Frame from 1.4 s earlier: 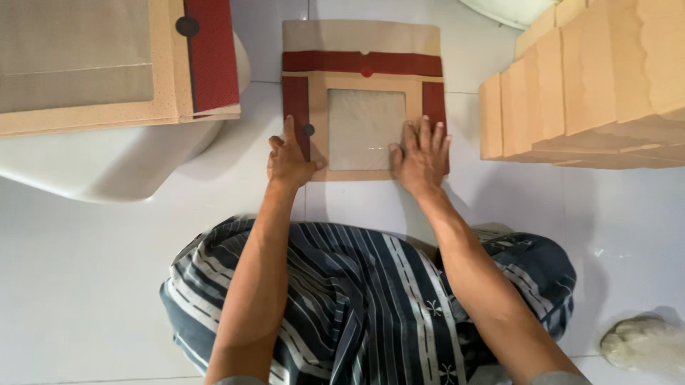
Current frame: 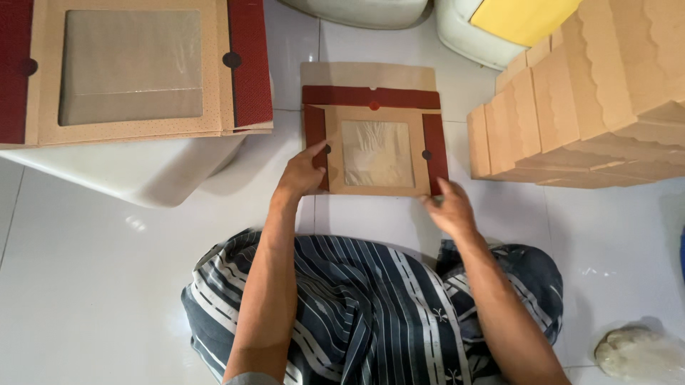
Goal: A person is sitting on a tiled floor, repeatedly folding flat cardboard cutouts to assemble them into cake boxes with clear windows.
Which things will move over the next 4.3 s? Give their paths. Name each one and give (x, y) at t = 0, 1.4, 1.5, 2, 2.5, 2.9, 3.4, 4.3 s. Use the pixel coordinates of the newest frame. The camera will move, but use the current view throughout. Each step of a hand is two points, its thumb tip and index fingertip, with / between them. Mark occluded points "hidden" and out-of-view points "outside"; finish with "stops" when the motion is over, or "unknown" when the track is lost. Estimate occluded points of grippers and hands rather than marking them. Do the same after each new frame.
brown and red cardboard cake box cutout with window: (372, 134) (392, 132) (391, 131) (380, 134) stops
left hand: (324, 172)/(328, 144) (333, 147)/(338, 115) (324, 150)/(326, 116) (338, 162)/(315, 132) (340, 175)/(325, 152) (330, 171)/(323, 152) stops
right hand: (422, 202)/(437, 180) (466, 160)/(471, 171) (463, 157)/(467, 167) (434, 179)/(451, 181) (412, 171)/(426, 153) (335, 172)/(344, 150) (375, 166)/(391, 145) (423, 199)/(444, 177)

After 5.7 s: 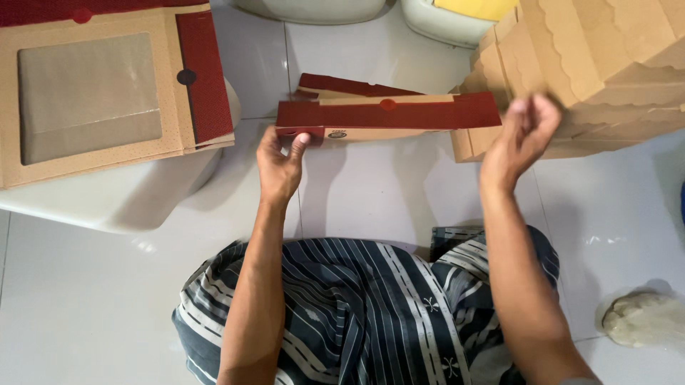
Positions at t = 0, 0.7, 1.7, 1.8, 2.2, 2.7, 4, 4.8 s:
brown and red cardboard cake box cutout with window: (385, 110) (357, 131) (355, 133) (355, 135) (356, 134) (354, 133) (373, 143) (363, 136)
left hand: (312, 134)/(302, 128) (303, 170)/(263, 144) (323, 175)/(313, 151) (317, 172)/(304, 149) (322, 177)/(311, 153) (327, 179)/(312, 155) (358, 205)/(363, 198) (392, 226)/(387, 210)
right hand: (518, 101)/(538, 97) (419, 168)/(432, 172) (333, 212)/(340, 181) (318, 216)/(322, 185) (329, 230)/(329, 200) (409, 178)/(436, 159) (424, 153)/(400, 170) (409, 165)/(422, 155)

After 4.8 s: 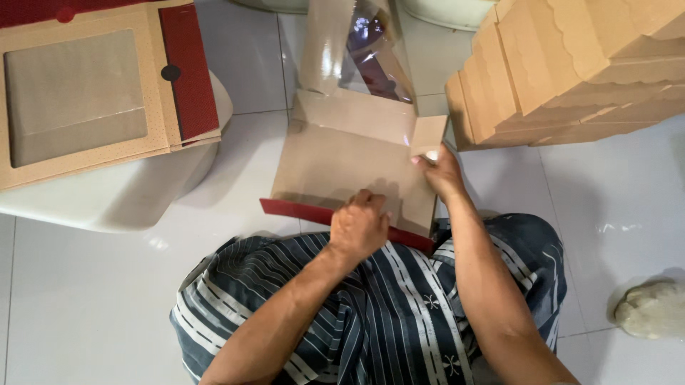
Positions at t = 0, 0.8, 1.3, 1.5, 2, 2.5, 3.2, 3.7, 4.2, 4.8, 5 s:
brown and red cardboard cake box cutout with window: (359, 128) (346, 131) (345, 134) (343, 135) (342, 135) (341, 134) (341, 137) (336, 134) (344, 138) stops
left hand: (389, 219)/(385, 204) (383, 260)/(383, 263) (388, 254)/(381, 233) (371, 250)/(365, 203) (354, 239)/(347, 188) (362, 240)/(348, 187) (333, 207)/(305, 174) (283, 190)/(259, 183) (320, 183)/(309, 171) (318, 171)/(311, 148) (318, 162)/(315, 141)
right hand: (408, 156)/(421, 145) (402, 164)/(413, 160) (399, 174)/(411, 166) (370, 178)/(376, 176) (363, 189)/(361, 177) (361, 136)/(362, 127) (350, 204)/(357, 172) (334, 204)/(333, 173) (330, 208)/(326, 176) (328, 227)/(317, 205) (326, 226)/(315, 204)

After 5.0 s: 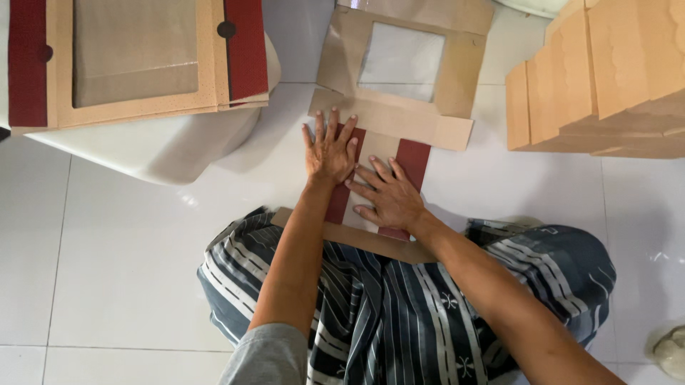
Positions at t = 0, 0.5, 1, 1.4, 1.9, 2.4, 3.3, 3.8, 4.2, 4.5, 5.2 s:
left hand: (355, 140)/(355, 118) (351, 165)/(344, 138) (358, 168)/(347, 138) (351, 164)/(344, 138) (327, 225)/(323, 194) (400, 180)/(370, 142) (390, 198)/(373, 154) (390, 198)/(373, 155) (392, 210)/(379, 168) stops
right hand: (354, 207)/(346, 184) (368, 187)/(369, 164) (389, 164)/(403, 138) (388, 164)/(398, 136) (385, 165)/(393, 139) (390, 168)/(400, 142) (381, 149)/(405, 125) (380, 157)/(405, 132) (429, 119)/(467, 108) (428, 115)/(475, 98) (389, 120)/(414, 97)

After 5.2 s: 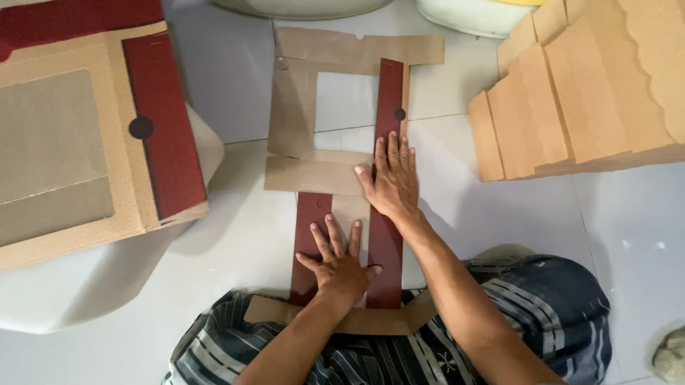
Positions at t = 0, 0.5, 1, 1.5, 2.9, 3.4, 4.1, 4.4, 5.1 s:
left hand: (377, 268)/(355, 224) (376, 269)/(356, 224) (380, 272)/(356, 224) (376, 272)/(355, 225) (294, 133)/(285, 113) (352, 108)/(333, 87) (343, 111)/(330, 85) (343, 121)/(327, 96) (343, 114)/(328, 87)
right hand: (357, 170)/(380, 141) (366, 105)/(390, 84) (367, 114)/(387, 84) (366, 99)/(395, 72) (370, 98)/(392, 73) stops

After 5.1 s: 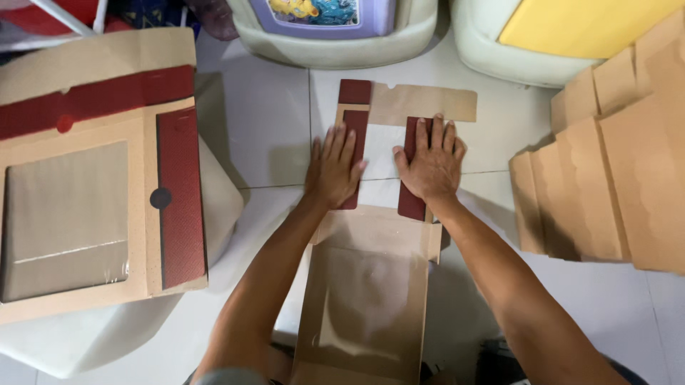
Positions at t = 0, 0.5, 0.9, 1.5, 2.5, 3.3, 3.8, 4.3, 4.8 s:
brown and red cardboard cake box cutout with window: (375, 229) (375, 233) (375, 230) (377, 230) (375, 231) (380, 233) (367, 231) (375, 238) (387, 242)
left hand: (365, 162)/(353, 133) (361, 184)/(350, 151) (360, 182)/(349, 151) (362, 183)/(350, 150) (361, 183)/(350, 151) (361, 184)/(349, 150) (310, 160)/(309, 155) (287, 218)/(288, 219) (362, 229)/(346, 204)
right hand: (396, 150)/(421, 123) (421, 129)/(482, 102) (431, 117)/(486, 94) (449, 100)/(472, 110) (395, 115)/(423, 94) (450, 210)/(439, 193) (418, 249)/(426, 215) (416, 260)/(426, 218) (419, 261)/(428, 219)

